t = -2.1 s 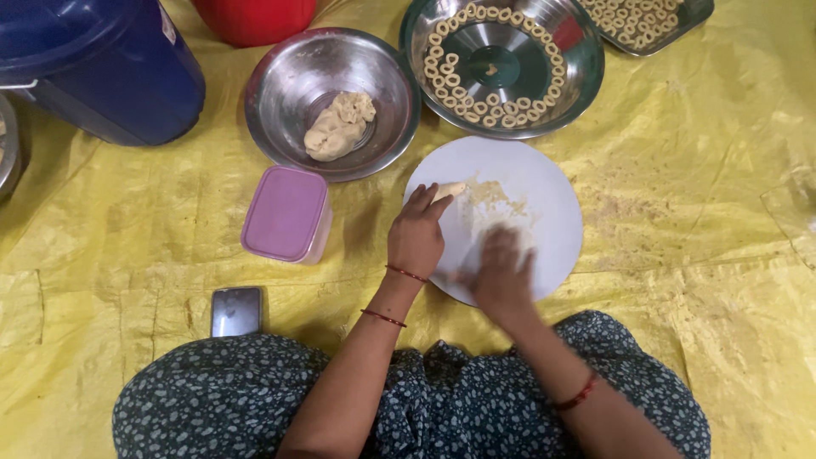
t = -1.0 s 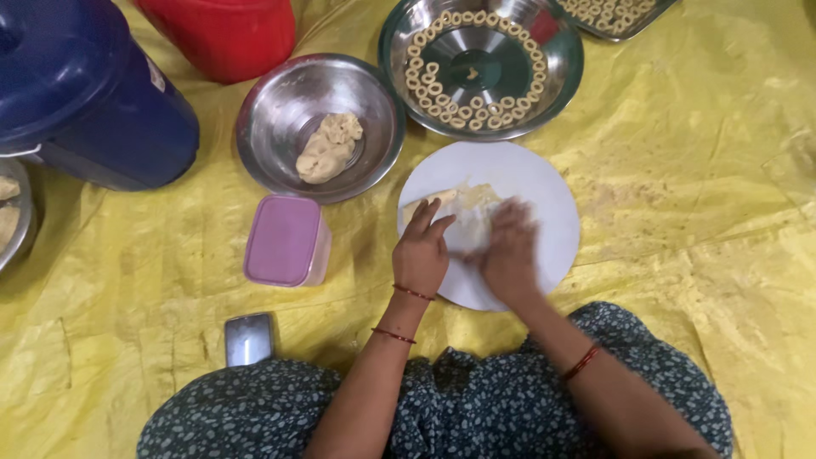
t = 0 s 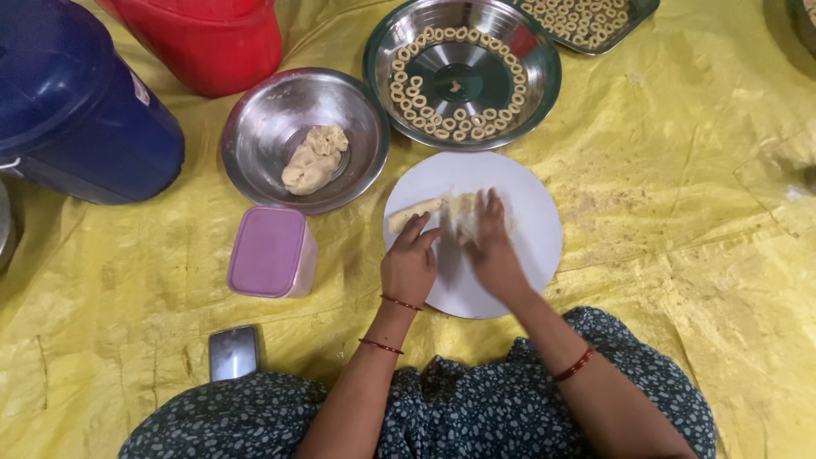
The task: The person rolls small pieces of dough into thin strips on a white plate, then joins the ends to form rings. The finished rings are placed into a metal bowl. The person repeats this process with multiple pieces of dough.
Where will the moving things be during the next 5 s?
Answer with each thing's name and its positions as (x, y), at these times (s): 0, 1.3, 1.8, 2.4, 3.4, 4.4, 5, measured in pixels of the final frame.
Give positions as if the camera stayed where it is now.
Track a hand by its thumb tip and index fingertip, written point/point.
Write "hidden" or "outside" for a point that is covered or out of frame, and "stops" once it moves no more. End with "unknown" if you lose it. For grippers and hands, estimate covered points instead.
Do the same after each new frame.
right hand: (471, 243)/(467, 208) (441, 279)/(461, 229) (446, 267)/(490, 225) (439, 295)/(452, 241) (484, 248)/(480, 243) (434, 294)/(464, 245) (449, 295)/(481, 243)

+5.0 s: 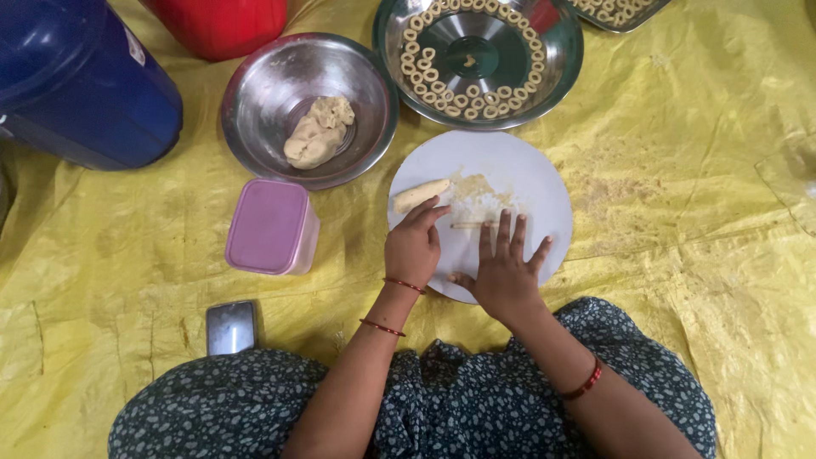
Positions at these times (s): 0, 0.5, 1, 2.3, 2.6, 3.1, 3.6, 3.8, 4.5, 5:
right hand: (454, 276)/(490, 226) (454, 266)/(488, 217) (463, 254)/(494, 208) (445, 250)/(476, 201) (444, 253)/(476, 201) (443, 265)/(470, 213) (450, 274)/(492, 227) (454, 252)/(491, 206) (449, 274)/(490, 225) (448, 269)/(481, 221)

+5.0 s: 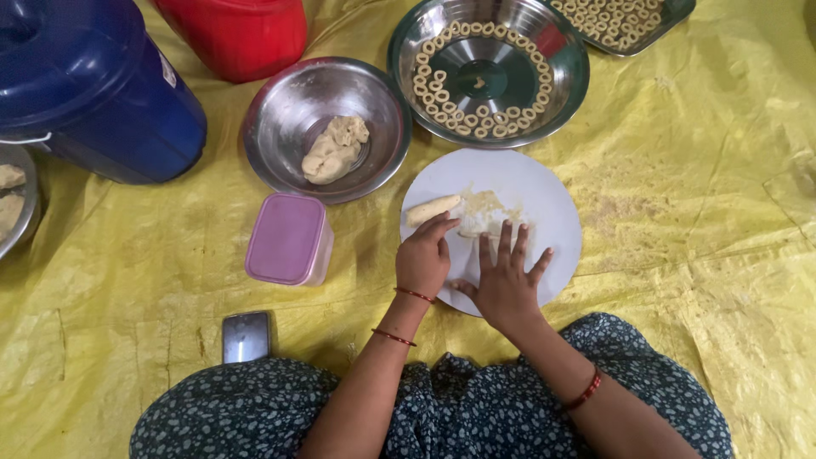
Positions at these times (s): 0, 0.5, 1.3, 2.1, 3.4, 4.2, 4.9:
right hand: (455, 283)/(487, 236) (469, 287)/(507, 245) (476, 273)/(515, 227) (457, 282)/(488, 233) (442, 289)/(466, 238) (447, 290)/(474, 240) (464, 275)/(492, 231)

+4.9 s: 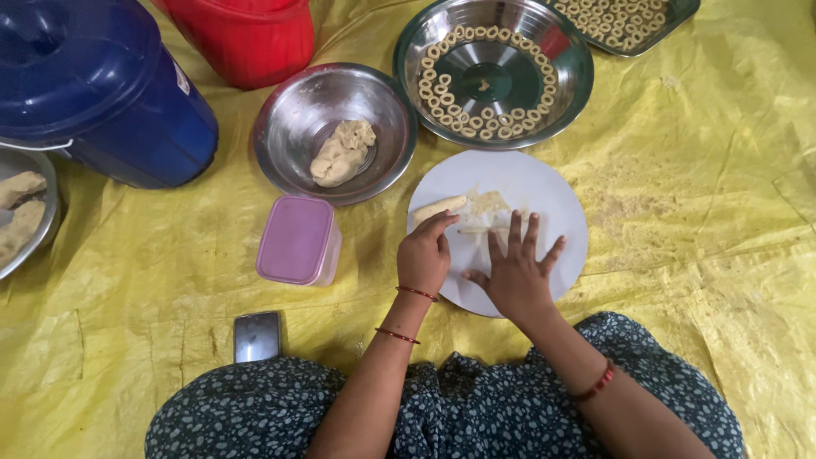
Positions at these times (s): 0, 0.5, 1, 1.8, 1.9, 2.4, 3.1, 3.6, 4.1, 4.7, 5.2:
left hand: (441, 231)/(456, 216) (442, 230)/(457, 216) (441, 232)/(456, 217) (443, 233)/(458, 218) (443, 233)/(457, 218) (443, 234)/(458, 218) (444, 234)/(459, 219) (445, 233)/(460, 219) (445, 235)/(460, 220) (491, 263)/(502, 256) (485, 260)/(493, 258)
right hand: (467, 271)/(494, 227) (471, 271)/(500, 226) (478, 275)/(505, 234) (494, 265)/(529, 224) (495, 258)/(540, 218) (471, 284)/(498, 238) (463, 267)/(491, 218) (465, 267)/(498, 219) (476, 268)/(506, 220) (522, 241)/(522, 237) (520, 247)/(521, 244)

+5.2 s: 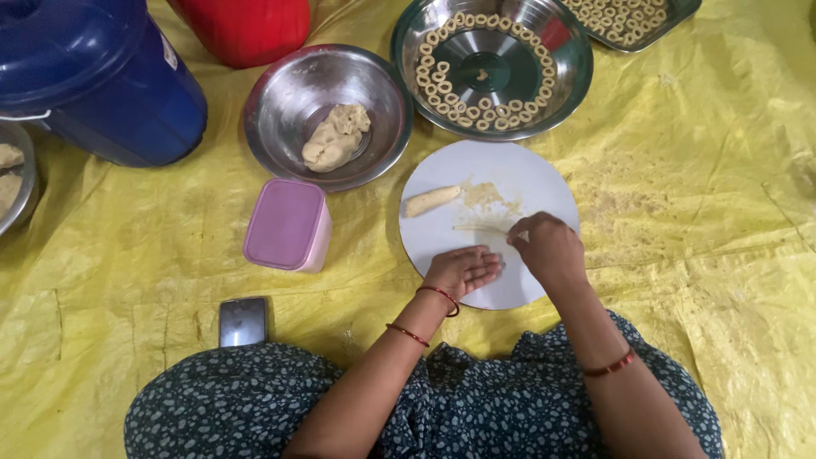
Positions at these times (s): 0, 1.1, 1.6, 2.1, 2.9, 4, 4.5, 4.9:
small dough piece (strip/ring): (488, 228) (468, 229) (472, 237) (475, 242) (479, 252) (485, 276) (484, 268) (482, 261)
left hand: (477, 252)/(485, 250) (460, 227)/(468, 223) (465, 225)/(468, 231) (469, 231)/(471, 238) (471, 242)/(457, 222) (483, 261)/(482, 243) (481, 260)/(483, 239) (477, 252)/(479, 234)
right hand: (512, 240)/(513, 237) (481, 239)/(479, 224) (481, 243)/(481, 219) (485, 245)/(482, 229) (487, 245)/(477, 223) (496, 263)/(490, 260) (496, 234)/(491, 227) (491, 255)/(483, 236)

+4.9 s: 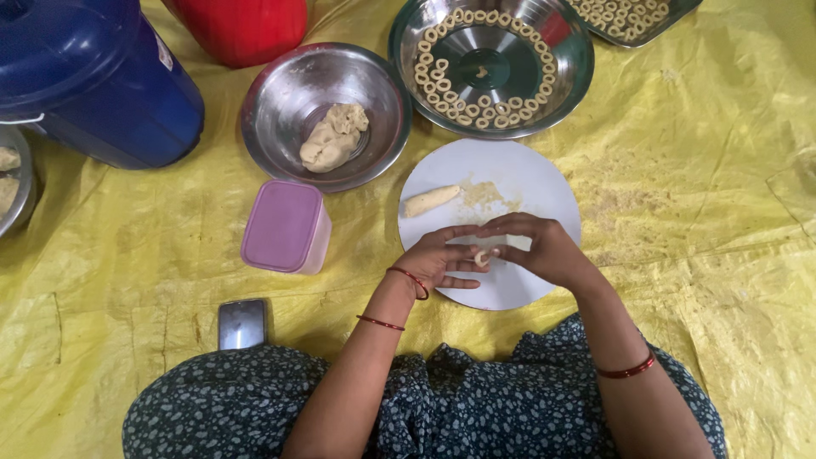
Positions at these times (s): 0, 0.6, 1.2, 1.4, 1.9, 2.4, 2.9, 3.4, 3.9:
small dough piece (strip/ring): (482, 259) (482, 255) (481, 255) (483, 257) (508, 211) (482, 98) (477, 106) (484, 100) (487, 114)
left hand: (477, 250)/(480, 232) (476, 252)/(474, 228) (476, 253)/(472, 227) (475, 253)/(470, 227) (454, 225)/(455, 208) stops
right hand: (492, 253)/(483, 233) (490, 260)/(485, 242) (488, 262)/(483, 239) (487, 260)/(484, 247) (513, 207)/(518, 202) (483, 95)/(491, 91) (480, 101)/(480, 98) (486, 92)/(480, 88) (496, 100)/(505, 98)

